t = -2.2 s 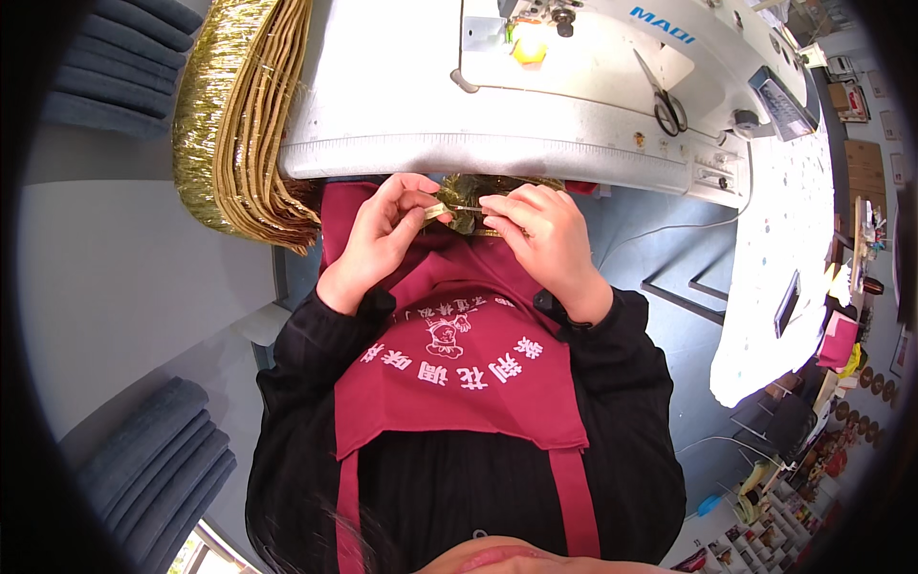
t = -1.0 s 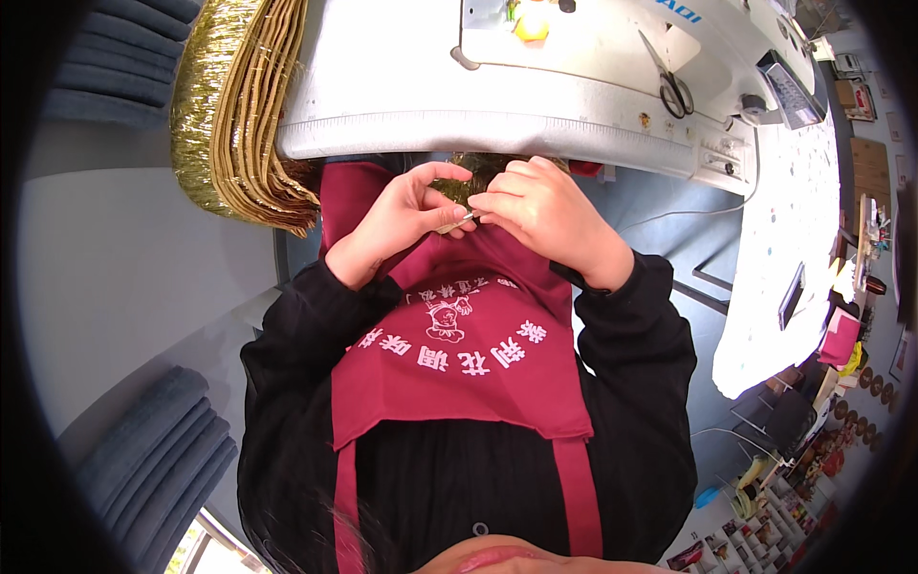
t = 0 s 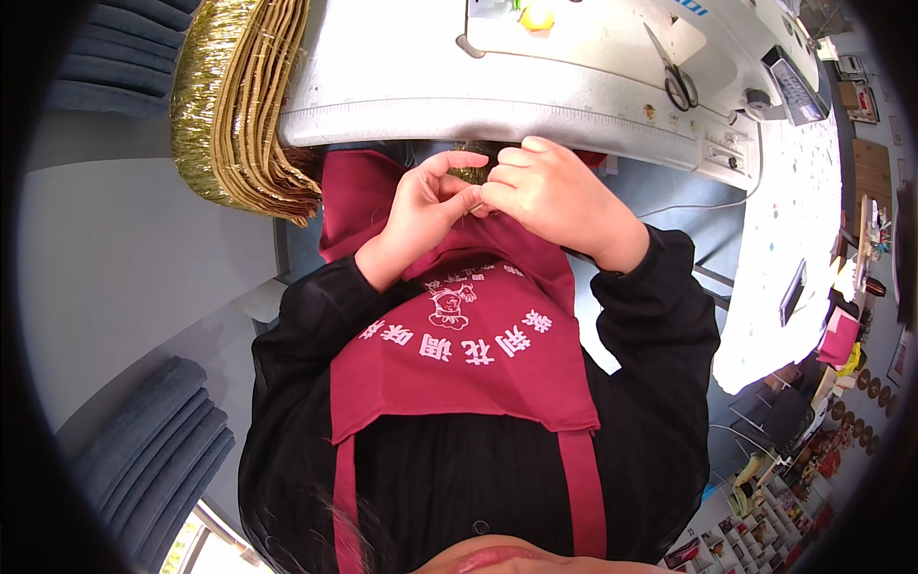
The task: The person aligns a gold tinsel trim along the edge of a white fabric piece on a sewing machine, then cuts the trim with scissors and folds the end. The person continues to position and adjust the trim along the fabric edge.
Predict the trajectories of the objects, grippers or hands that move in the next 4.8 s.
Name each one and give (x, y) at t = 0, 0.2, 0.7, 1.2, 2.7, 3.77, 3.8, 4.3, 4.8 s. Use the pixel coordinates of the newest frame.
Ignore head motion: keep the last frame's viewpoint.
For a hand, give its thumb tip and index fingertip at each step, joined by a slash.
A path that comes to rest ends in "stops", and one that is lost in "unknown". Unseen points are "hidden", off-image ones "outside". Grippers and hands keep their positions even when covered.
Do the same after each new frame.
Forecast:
gold tinsel fringe trim: (473, 164) (468, 166) (519, 177) (513, 178) (501, 164) (505, 157) (505, 156) (508, 162) (517, 175)
left hand: (476, 191)/(483, 160) (469, 182)/(475, 153) (449, 163)/(455, 148) (452, 180)/(467, 150) (445, 205)/(442, 229) (461, 201)/(469, 205) (460, 199)/(470, 199) (465, 211)/(461, 205) (443, 194)/(434, 205)
right hand: (499, 206)/(503, 203) (494, 199)/(494, 194) (584, 132)/(586, 123) (527, 128)/(522, 116) (459, 206)/(458, 212) (488, 203)/(488, 195) (487, 205)/(487, 196) (491, 208)/(488, 200) (633, 98)/(636, 87)

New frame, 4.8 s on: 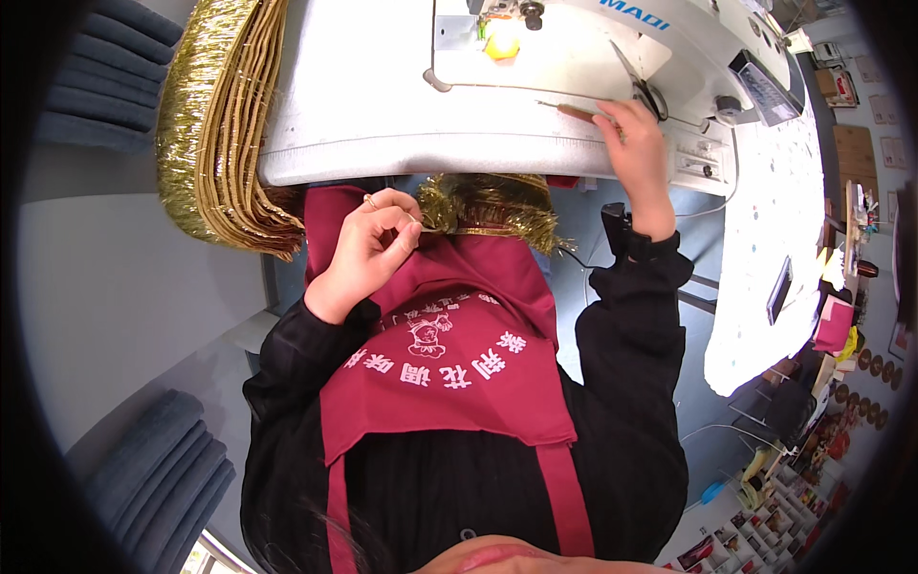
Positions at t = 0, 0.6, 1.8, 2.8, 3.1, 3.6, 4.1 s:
wooden-handled seam ripper: (577, 112) (480, 171) (430, 228) (433, 229) stops
gold tinsel fringe trim: (488, 207) (462, 203) (477, 205) stops
left hand: (417, 229)/(409, 240) (396, 217)/(402, 231) (388, 210)/(399, 219) (390, 214)/(407, 214) (390, 213)/(404, 213) (399, 216)/(411, 221) (409, 217)/(422, 224)
right hand: (600, 119)/(603, 107) (504, 190)/(501, 174) (451, 236)/(450, 253) (449, 239)/(442, 249) (450, 239)/(444, 253) (454, 241)/(447, 256) (448, 237)/(441, 264)

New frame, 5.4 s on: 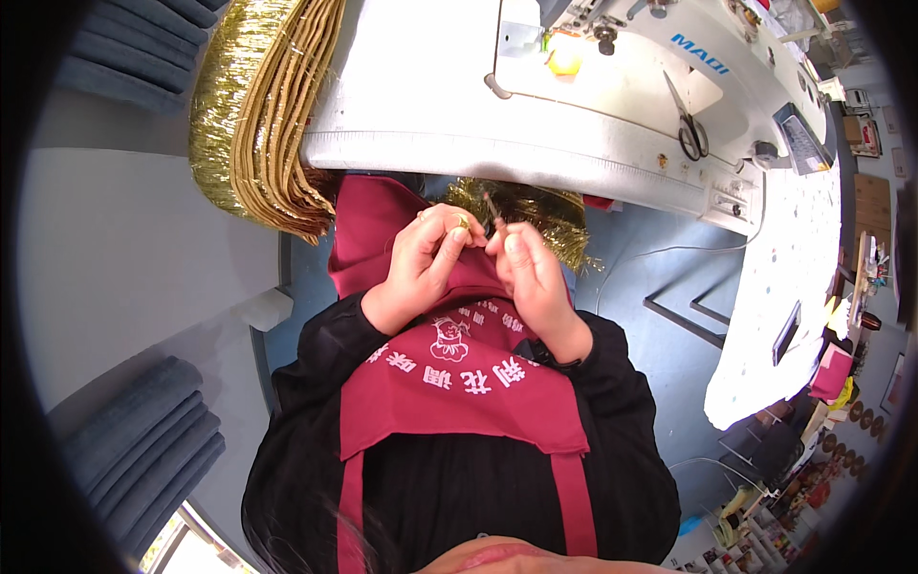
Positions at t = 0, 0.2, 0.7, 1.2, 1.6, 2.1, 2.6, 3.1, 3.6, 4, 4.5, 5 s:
wooden-handled seam ripper: (498, 221) (495, 214) (505, 224) (509, 227) (489, 248) (488, 248) (485, 245) (478, 245) (509, 230) (496, 227) (506, 218) (490, 250)
left hand: (464, 229)/(467, 242) (471, 239)/(476, 247) (466, 255)/(462, 267) (452, 228)/(451, 247) (450, 225)/(447, 246) (455, 231)/(450, 245) (459, 231)/(454, 245) (461, 233)/(454, 245) (465, 246)/(462, 261) (466, 261)/(452, 270) (451, 243)/(450, 257) (446, 231)/(441, 246)
right hand: (505, 237)/(492, 247) (492, 237)/(485, 219) (484, 245)/(493, 248) (512, 244)/(503, 251) (496, 261)/(492, 269) (494, 261)/(490, 269) (490, 257)/(485, 270) (486, 252)/(480, 274) (498, 243)/(489, 224) (481, 244)/(477, 245) (505, 232)/(496, 225) (498, 263)/(492, 261)

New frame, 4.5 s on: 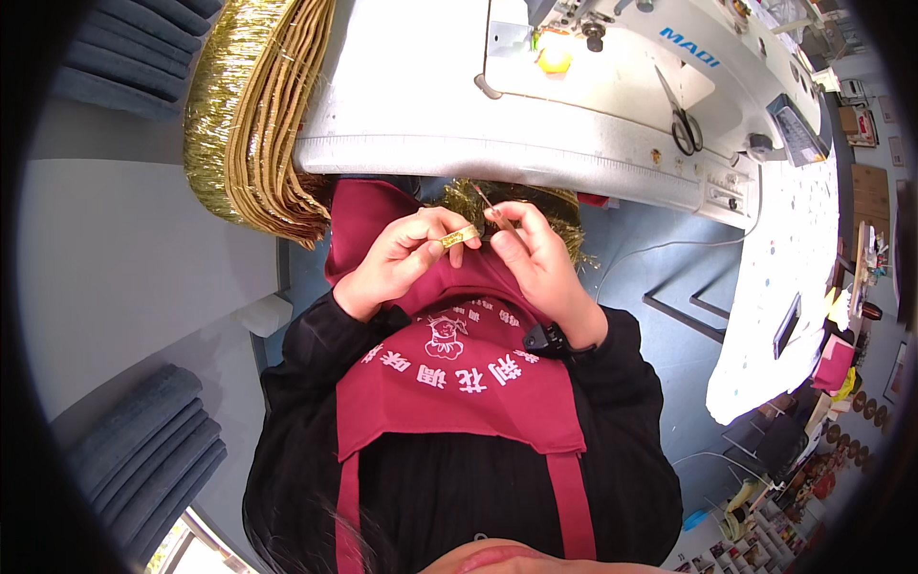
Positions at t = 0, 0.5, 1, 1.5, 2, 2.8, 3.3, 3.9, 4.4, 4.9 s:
wooden-handled seam ripper: (499, 218) (484, 250) (484, 247) (483, 246) (488, 252) (481, 253) (485, 235) (490, 214) (537, 209) (560, 204)
gold tinsel fringe trim: (522, 204) (521, 214) (520, 213) (519, 212) (518, 212) (518, 213) (517, 211) (526, 211) (500, 205) (497, 205)
narrow gold ribbon strip: hidden hidden hidden hidden hidden hidden hidden hidden (442, 238) (474, 211)
left hand: (444, 244)/(444, 258) (439, 232)/(434, 247) (446, 239)/(439, 251) (458, 240)/(450, 255) (442, 244)/(427, 257) (452, 248)/(449, 261) (478, 270)/(485, 267) (443, 275)/(431, 284) (433, 238)/(432, 256) (449, 228)/(462, 224)
right hand: (498, 232)/(489, 226) (492, 263)/(486, 261) (490, 262)/(485, 262) (488, 259)/(480, 264) (495, 265)/(490, 272) (487, 267)/(484, 272) (490, 250)/(485, 267) (471, 236)/(473, 239) (504, 237)/(525, 233) (520, 223)/(547, 224)

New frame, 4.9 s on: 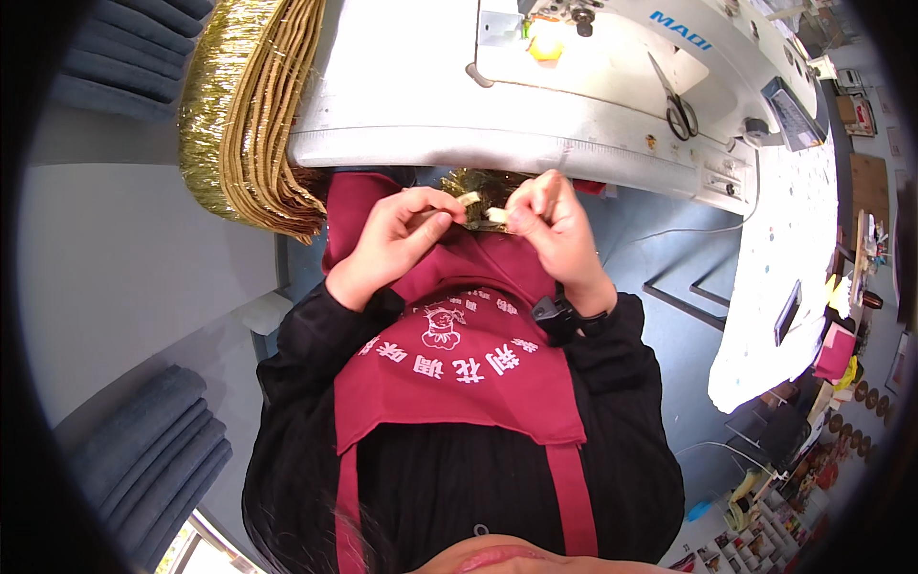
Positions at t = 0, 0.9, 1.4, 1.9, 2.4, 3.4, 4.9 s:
wooden-handled seam ripper: (554, 189) (744, 225) (871, 349) (866, 372) (877, 398) (627, 238) (719, 165)
gold tinsel fringe trim: (491, 192) (509, 212) (517, 205) (537, 231) (529, 211) (517, 229) (597, 259)
narrow gold ribbon strip: (468, 199) (398, 208) hidden hidden hidden hidden (414, 213)
left hand: (443, 216)/(456, 212) (388, 215)/(393, 202) (437, 204)/(443, 201) (468, 215)/(477, 204) (633, 279)/(644, 260) (406, 253)/(380, 256) (403, 219)/(414, 176)
right hand: (514, 209)/(541, 210) (713, 231)/(724, 239) (873, 314)/(865, 334) (872, 354)/(867, 361) unknown

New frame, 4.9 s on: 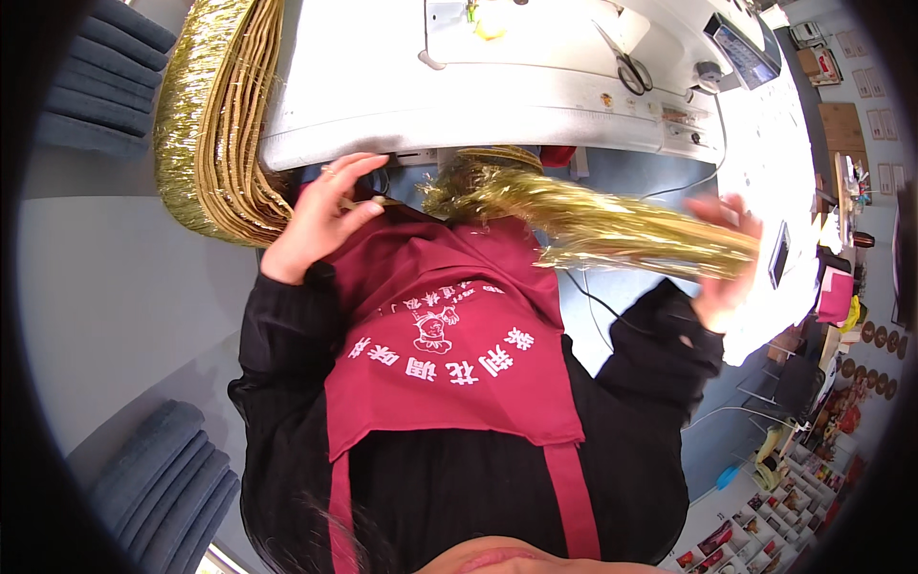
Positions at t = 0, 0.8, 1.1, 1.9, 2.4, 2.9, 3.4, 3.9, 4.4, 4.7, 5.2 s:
gold tinsel fringe trim: (574, 218) (490, 185) (576, 223) (519, 205) (645, 264) (692, 431) (679, 402) (804, 253) (800, 242) stops
narrow gold ribbon strip: (384, 201) (328, 198) (329, 197) (331, 192) (338, 189) (354, 178) (358, 183) (361, 185) (350, 186) (339, 190) (370, 189)
left hand: (374, 208)/(380, 163) (289, 223)/(289, 215) (285, 215)/(286, 208) (286, 206)/(286, 199) (292, 201)/(293, 195) (318, 178)/(321, 173) (323, 198)/(325, 192) (320, 221)/(323, 213) (321, 200)/(330, 182) (317, 189)/(330, 155) (352, 184)/(358, 148)
right hand: (755, 232)/(731, 211) (526, 227)/(533, 219) (727, 254)/(721, 246) (533, 215)/(550, 201) (722, 323)/(717, 322) (729, 463)/(733, 463) (796, 415)/(792, 421) (787, 279)/(795, 274) (675, 187)/(682, 172) (521, 172)/(518, 160) (385, 201)/(373, 173)

